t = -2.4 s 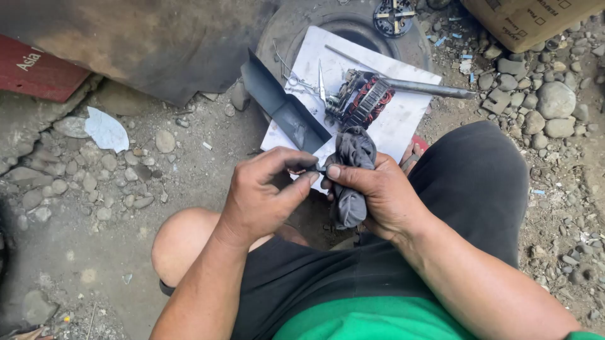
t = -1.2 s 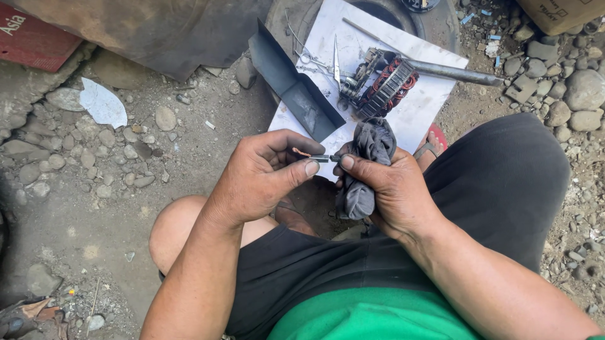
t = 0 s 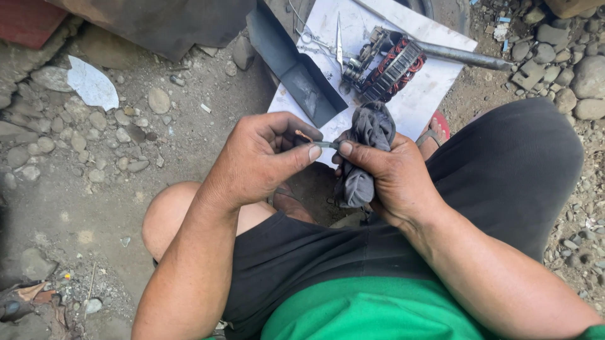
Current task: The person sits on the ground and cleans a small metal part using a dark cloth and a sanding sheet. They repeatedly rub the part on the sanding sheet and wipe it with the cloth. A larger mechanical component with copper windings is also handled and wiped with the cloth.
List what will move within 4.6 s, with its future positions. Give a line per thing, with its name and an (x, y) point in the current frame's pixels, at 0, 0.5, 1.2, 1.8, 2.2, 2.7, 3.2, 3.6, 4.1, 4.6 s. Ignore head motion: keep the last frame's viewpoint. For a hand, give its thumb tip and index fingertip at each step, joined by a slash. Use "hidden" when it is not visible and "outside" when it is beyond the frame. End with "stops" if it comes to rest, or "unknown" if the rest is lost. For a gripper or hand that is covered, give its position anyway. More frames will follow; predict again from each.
small carbon brush with copper lead: (321, 144) (327, 142) (325, 141) (232, 95) (248, 79) (226, 63) hidden hidden hidden hidden
dark grey cloth: (365, 154) (368, 151) (368, 152) (362, 87) (310, 37) (309, 110) (324, 139) (323, 131) (321, 133) (369, 132)
left hand: (319, 151)/(318, 135) (325, 146)/(323, 133) (323, 148)/(326, 130) (239, 98)/(229, 87) (252, 84)/(240, 64) (230, 72)/(227, 53) (302, 95)/(305, 86) (301, 91)/(302, 88) (302, 85)/(301, 82) (305, 98)/(302, 97)
right hand: (337, 144)/(343, 145) (345, 147)/(348, 142) (345, 147)/(352, 144) (346, 87)/(352, 87) (327, 46)/(324, 45) (326, 118)/(321, 123) (334, 145)/(328, 144) (332, 135)/(328, 136) stops

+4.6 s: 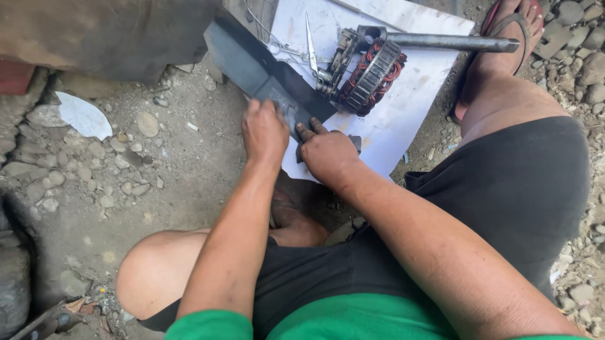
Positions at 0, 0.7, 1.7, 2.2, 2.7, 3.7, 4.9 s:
left hand: (279, 116)/(276, 115) (281, 100)/(277, 101) (279, 109)/(276, 107) (279, 110)/(275, 108) (280, 118)/(274, 114) (276, 120)/(272, 116) (281, 125)/(282, 118)

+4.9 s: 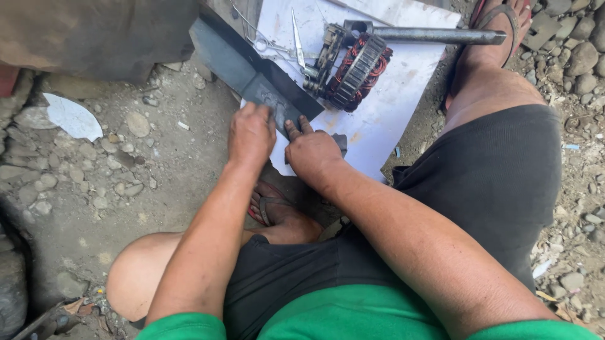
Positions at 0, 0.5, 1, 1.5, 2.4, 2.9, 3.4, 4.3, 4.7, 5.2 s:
right hand: (298, 153)/(294, 152) (294, 153)/(293, 153) (288, 159)/(292, 148) (287, 159)/(293, 148) (288, 158)/(293, 146) (288, 158)/(294, 147) (292, 156)/(294, 149) stops

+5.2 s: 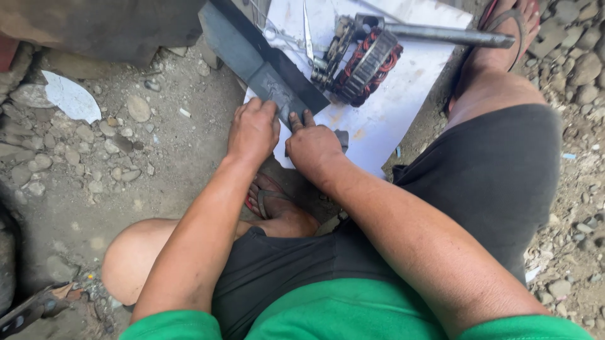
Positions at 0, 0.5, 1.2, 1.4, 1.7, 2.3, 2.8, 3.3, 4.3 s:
small carbon brush with copper lead: hidden hidden (123, 76) (137, 65) (156, 73) (274, 39) (278, 33) (256, 34) hidden
dark grey cloth: (342, 139) (294, 152) (399, 108) (364, 121) (352, 128) (376, 97) (349, 127) (349, 102) (455, 264)
dark folded sanding sheet: (264, 63) (263, 69) (265, 106) stops
alternator with copper windings: (359, 60) (359, 60) (359, 60) (359, 60) (359, 60) (353, 67) (351, 68) (341, 69) (364, 134)
left hand: (272, 116)/(272, 111) (282, 281)/(302, 268) (127, 82)/(117, 66) (147, 71)/(136, 51) (155, 80)/(150, 59) (264, 43)/(270, 36) (271, 32)/(274, 22) (245, 35)/(250, 24) (310, 119)/(319, 104)
right hand: (296, 148)/(297, 145) (307, 156)/(307, 154) (384, 76)/(411, 62) (353, 88)/(368, 94) (337, 103)/(347, 85) (389, 42)/(368, 59) (327, 102)/(341, 100) (333, 69)/(340, 64) (403, 142)/(343, 131)

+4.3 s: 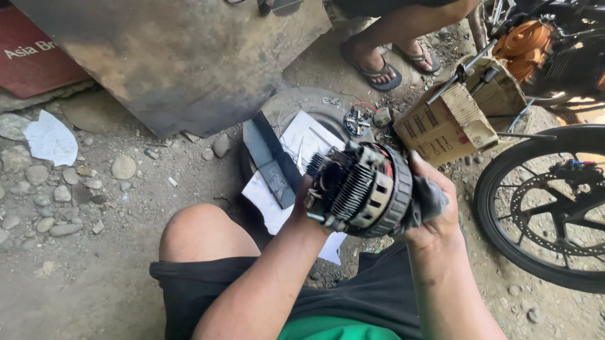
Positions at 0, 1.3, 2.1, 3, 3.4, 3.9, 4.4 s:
small carbon brush with copper lead: hidden (263, 162) (337, 181) (351, 190) hidden hidden hidden
dark grey cloth: (427, 200) (393, 160) (381, 172) (392, 171) (392, 170) (391, 170) (387, 170)
alternator with copper windings: (359, 189) (343, 169) (334, 176) (348, 181) (349, 179) (346, 175) (344, 173)
left hand: (342, 170)/(348, 163) (260, 172)/(252, 157) (334, 180)/(330, 175) (341, 194)/(346, 184) (327, 196)/(339, 186) (333, 188)/(345, 181) (338, 186)/(344, 177)
right hand: (410, 155)/(390, 152) (383, 132)/(373, 142) (375, 142)/(362, 149) (388, 144)/(370, 143) (388, 144)/(368, 141) (386, 142)/(367, 142) (382, 142)/(368, 140)

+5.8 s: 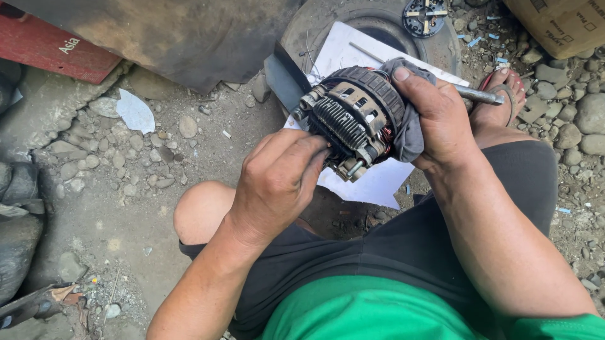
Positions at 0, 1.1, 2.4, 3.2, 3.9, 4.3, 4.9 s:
small carbon brush with copper lead: hidden (267, 83) (283, 82) (254, 74) (233, 76) (236, 76) (334, 144)
dark grey cloth: (406, 115) (423, 107) (423, 138) (326, 94) (328, 97) (333, 71) (364, 160)
alternator with copper windings: (350, 119) (390, 101) (404, 113) (396, 106) stops
left hand: (322, 149)/(327, 144) (270, 86)/(264, 86) (276, 75)/(281, 66) (248, 64)/(248, 62) (227, 65)/(229, 63) (229, 66)/(230, 66) (331, 145)/(332, 133)
right hand: (391, 74)/(386, 93) (429, 75)/(419, 82) (428, 109)/(431, 107) (340, 105)/(339, 106) (338, 108)/(335, 109) (331, 84)/(336, 76) (350, 140)/(349, 142)

